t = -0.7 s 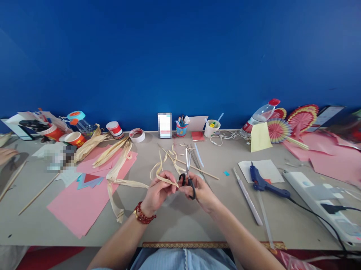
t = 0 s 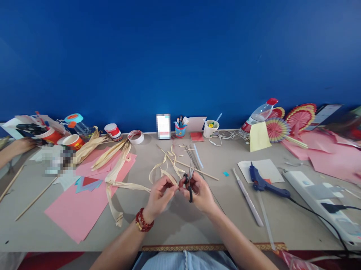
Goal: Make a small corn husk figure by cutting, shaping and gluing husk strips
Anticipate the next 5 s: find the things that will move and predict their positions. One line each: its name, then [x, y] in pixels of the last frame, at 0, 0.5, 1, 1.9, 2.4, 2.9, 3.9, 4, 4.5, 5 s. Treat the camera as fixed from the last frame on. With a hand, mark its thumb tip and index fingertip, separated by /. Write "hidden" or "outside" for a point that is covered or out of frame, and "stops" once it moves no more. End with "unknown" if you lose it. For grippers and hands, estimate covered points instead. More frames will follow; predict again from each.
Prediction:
black-handled scissors: [189, 182] [189, 182] [182, 202] [179, 196] [179, 195] [179, 195] [186, 201] [186, 201] [188, 201] [184, 199]
short corn husk strip: [171, 179] [170, 177] [167, 175] [167, 173] [167, 173] [167, 173] [171, 176] [171, 177] [172, 177] [174, 178]
left hand: [176, 185]/[176, 190] [172, 180]/[172, 186] [169, 177]/[168, 182] [170, 177]/[168, 185] [169, 177]/[168, 184] [169, 177]/[167, 184] [172, 183]/[174, 191] [173, 185]/[174, 192] stops
right hand: [179, 191]/[186, 184] [178, 191]/[184, 185] [179, 211]/[182, 210] [176, 205]/[180, 205] [176, 204]/[181, 205] [176, 203]/[181, 205] [186, 211]/[190, 211] [187, 210]/[190, 210] [190, 212]/[194, 212] [186, 209]/[188, 209]

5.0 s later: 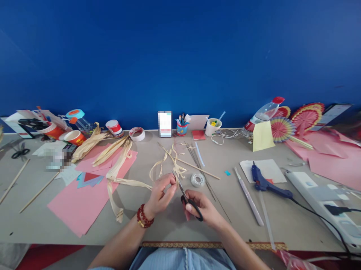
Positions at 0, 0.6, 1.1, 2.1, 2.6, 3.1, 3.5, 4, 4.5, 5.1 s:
black-handled scissors: [185, 197] [184, 196] [184, 196] [183, 197] [183, 196] [183, 195] [184, 195] [184, 194] [185, 192] [196, 176]
right hand: [187, 207]/[189, 207] [185, 205]/[186, 207] [185, 204]/[186, 208] [183, 205]/[187, 207] [184, 205]/[187, 207] [184, 205]/[189, 207] [184, 204]/[189, 207] [184, 203]/[189, 206] [184, 199]/[189, 204] [185, 184]/[189, 177]

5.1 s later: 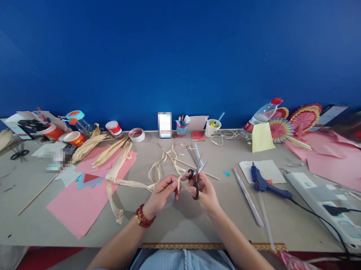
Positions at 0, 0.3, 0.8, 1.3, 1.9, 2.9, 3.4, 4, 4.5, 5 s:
black-handled scissors: [196, 177] [194, 176] [191, 176] [182, 196] stops
short corn husk strip: [179, 182] [180, 186] [179, 187] [172, 178] stops
left hand: [176, 182]/[177, 190] [179, 186]/[179, 194] [179, 185]/[176, 190] [171, 178]/[171, 186] [170, 178]/[171, 185] [170, 178]/[171, 184] [169, 177]/[170, 182] [171, 178]/[172, 183] stops
right hand: [185, 185]/[189, 178] [182, 183]/[187, 179] [180, 184]/[186, 178] [178, 204]/[183, 205] stops

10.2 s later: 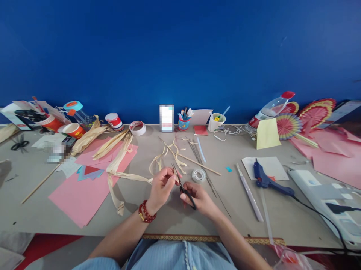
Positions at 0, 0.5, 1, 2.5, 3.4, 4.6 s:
right hand: [180, 195]/[186, 197] [180, 194]/[186, 197] [180, 193]/[186, 197] [178, 195]/[188, 195] [182, 196]/[191, 196] [186, 198]/[196, 197]

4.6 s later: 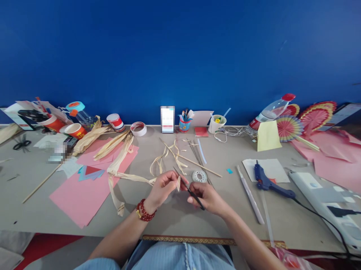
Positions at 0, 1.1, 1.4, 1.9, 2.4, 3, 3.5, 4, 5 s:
black-handled scissors: [189, 191] [190, 183] [195, 177] [197, 178] [199, 177] [186, 193] stops
short corn husk strip: [178, 183] [180, 180] [179, 181] [178, 183] [180, 180] [176, 177] stops
left hand: [179, 182]/[174, 187] [178, 177]/[179, 180] [179, 178]/[179, 184] [175, 178]/[181, 179] [180, 181]/[179, 185] [176, 177]/[175, 182] [176, 177]/[174, 181] stops
right hand: [186, 199]/[197, 199] [184, 191]/[184, 190] [184, 185]/[185, 183] [184, 187]/[187, 182] [186, 184]/[191, 179] [185, 203]/[190, 201] stops

